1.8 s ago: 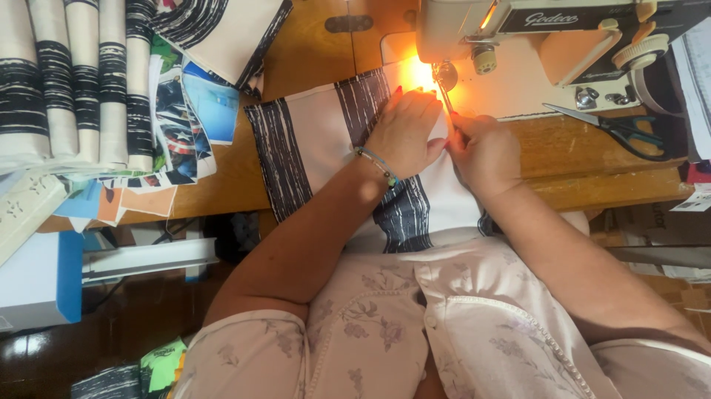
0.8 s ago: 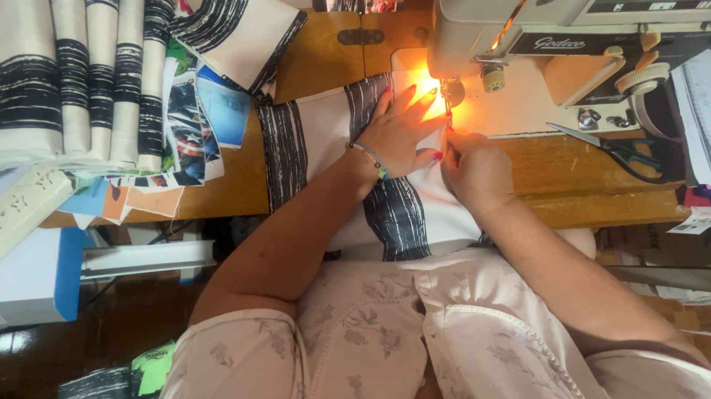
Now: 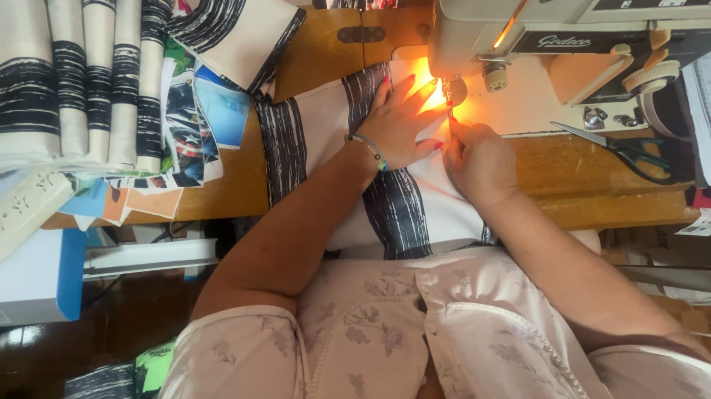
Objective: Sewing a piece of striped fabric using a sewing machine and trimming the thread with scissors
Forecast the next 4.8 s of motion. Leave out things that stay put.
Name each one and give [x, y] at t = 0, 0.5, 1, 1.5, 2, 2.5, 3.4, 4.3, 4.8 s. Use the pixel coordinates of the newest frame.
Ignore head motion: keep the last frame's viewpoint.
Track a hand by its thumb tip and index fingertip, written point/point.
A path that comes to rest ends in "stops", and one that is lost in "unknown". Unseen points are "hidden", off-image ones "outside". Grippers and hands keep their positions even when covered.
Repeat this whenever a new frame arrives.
left hand: [437, 145]/[446, 110] [437, 137]/[450, 106] [438, 130]/[451, 106] [441, 132]/[449, 107] [447, 139]/[446, 112] [452, 143]/[447, 111] [449, 142]/[449, 106] [442, 141]/[451, 111] [441, 136]/[451, 110]
right hand: [449, 136]/[450, 134] [457, 137]/[456, 139] [481, 119]/[469, 130] [475, 122]/[486, 151] [473, 130]/[474, 158] [462, 136]/[463, 158] [467, 156]/[458, 154] [446, 151]/[455, 160] [447, 150]/[457, 160]

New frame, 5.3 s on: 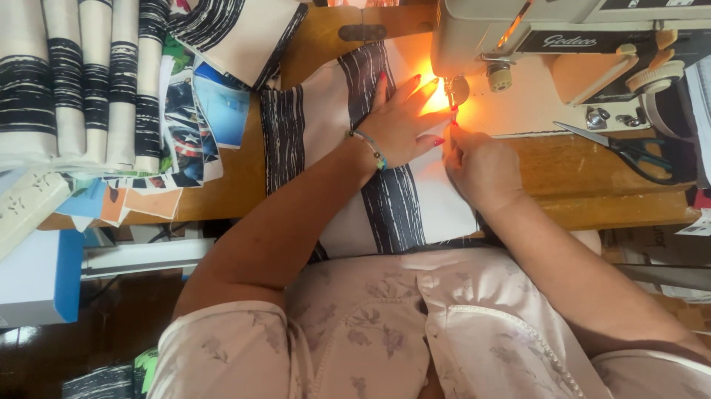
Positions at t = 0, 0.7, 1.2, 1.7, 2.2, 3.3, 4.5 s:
left hand: [441, 141]/[453, 116] [438, 131]/[451, 110] [435, 130]/[444, 119] [436, 125]/[449, 109] [435, 124]/[447, 109] [440, 147]/[454, 149] [445, 158]/[466, 162]
right hand: [454, 149]/[459, 154] [456, 143]/[457, 146] [453, 136]/[455, 138] [470, 123]/[463, 124] [475, 128]/[476, 144] [477, 134]/[476, 147] [471, 142]/[474, 149]

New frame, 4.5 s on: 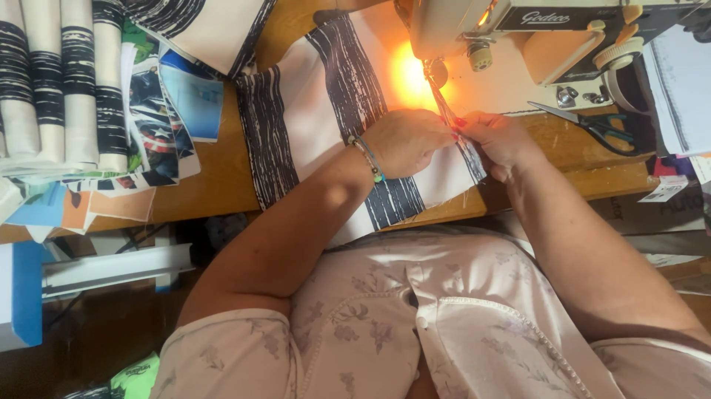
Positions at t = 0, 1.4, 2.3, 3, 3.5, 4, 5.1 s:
black-and-white striped fabric piece: [355, 120] [354, 120] [355, 122] [354, 118] [354, 111] [351, 104] [346, 92]
left hand: [432, 143]/[452, 145] [434, 126]/[432, 106] [434, 142]/[440, 102] [430, 140]/[438, 108] [426, 134]/[437, 104] [426, 127]/[432, 99] [415, 109]/[432, 94]
right hand: [456, 125]/[459, 132] [456, 135]/[458, 137] [446, 147]/[449, 142] [444, 156]/[442, 131] [443, 152]/[439, 128] [443, 141]/[439, 128] [436, 121]/[443, 132]

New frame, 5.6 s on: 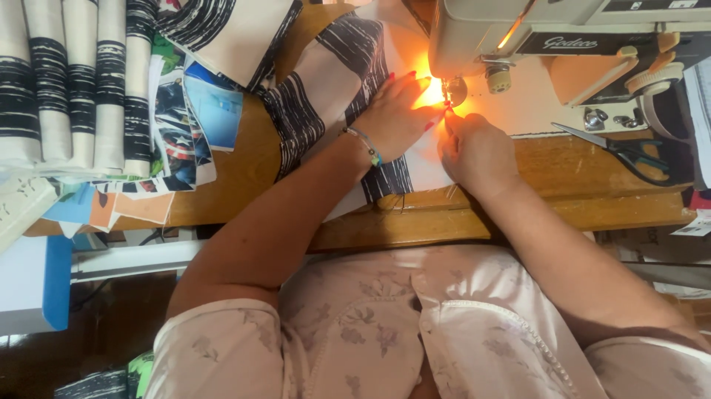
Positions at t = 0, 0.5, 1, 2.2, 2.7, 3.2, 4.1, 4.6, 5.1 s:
black-and-white striped fabric piece: [362, 102] [365, 93] [360, 115] [348, 126] [343, 118] [340, 99] [344, 104] stops
left hand: [437, 122]/[442, 114] [412, 114]/[439, 107] [347, 60]/[335, 46] [263, 36]/[277, 39] [212, 12]/[227, 5] [422, 115]/[450, 94] [439, 126]/[450, 106] [443, 130]/[451, 108] [442, 131]/[452, 114]
right hand: [449, 133]/[457, 142] [447, 132]/[450, 132] [447, 134]/[453, 130] [453, 140]/[450, 124] [451, 135]/[449, 125] [444, 134]/[452, 133] [457, 136]/[465, 127] [458, 146]/[459, 133] [455, 141]/[452, 136]

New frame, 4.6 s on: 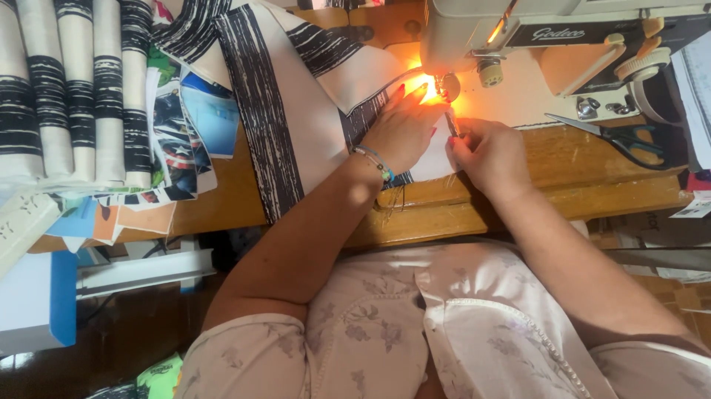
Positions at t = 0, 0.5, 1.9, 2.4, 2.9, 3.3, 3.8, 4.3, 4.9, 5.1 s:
black-and-white striped fabric piece: [339, 109] [339, 109] [338, 103] [337, 97] [336, 90] stops
left hand: [439, 127]/[446, 105] [439, 128]/[448, 111] [434, 140]/[439, 118] [436, 135]/[438, 112] [431, 126]/[432, 108] [433, 119]/[442, 107] [443, 129]/[443, 107] [440, 130]/[446, 114] [442, 130]/[443, 116] [442, 132]/[444, 128]
right hand: [455, 143]/[456, 130] [452, 138]/[449, 133] [449, 142]/[444, 129] [447, 133]/[451, 140] [444, 122]/[448, 130] [447, 125]/[451, 132] [452, 138]/[457, 116] [456, 133]/[463, 140] [452, 135]/[469, 156] [450, 142]/[448, 139]

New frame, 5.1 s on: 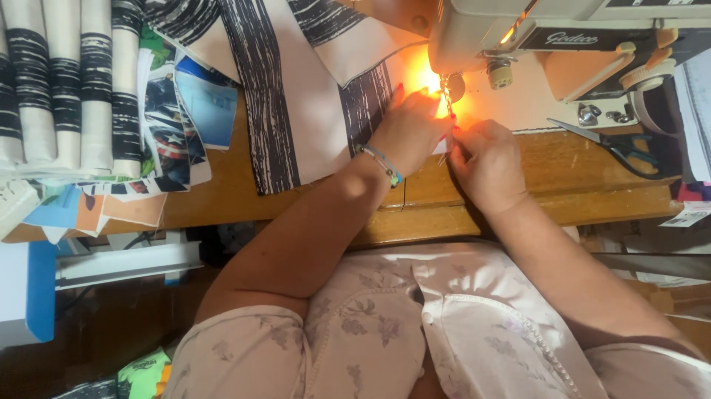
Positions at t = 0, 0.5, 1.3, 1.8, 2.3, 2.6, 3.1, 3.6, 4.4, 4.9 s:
black-and-white striped fabric piece: [338, 83] [339, 81] [338, 71] [340, 69] [341, 68] [341, 67] [341, 66] [343, 68] stops
left hand: [445, 132]/[446, 128] [448, 129]/[445, 124] [440, 117]/[448, 109] [439, 116]/[448, 109] [434, 118]/[443, 115] [437, 116]/[447, 110] [438, 117]/[437, 111] [437, 117]/[438, 109] [443, 126]/[442, 119] [446, 118]/[437, 122]
right hand: [453, 143]/[452, 140] [452, 142]/[450, 136] [457, 136]/[456, 135] [459, 133]/[456, 129] [458, 132]/[455, 126] [458, 132]/[460, 132] [454, 128]/[453, 115] [459, 127]/[465, 130] [460, 126]/[458, 121] [458, 122]/[464, 123]

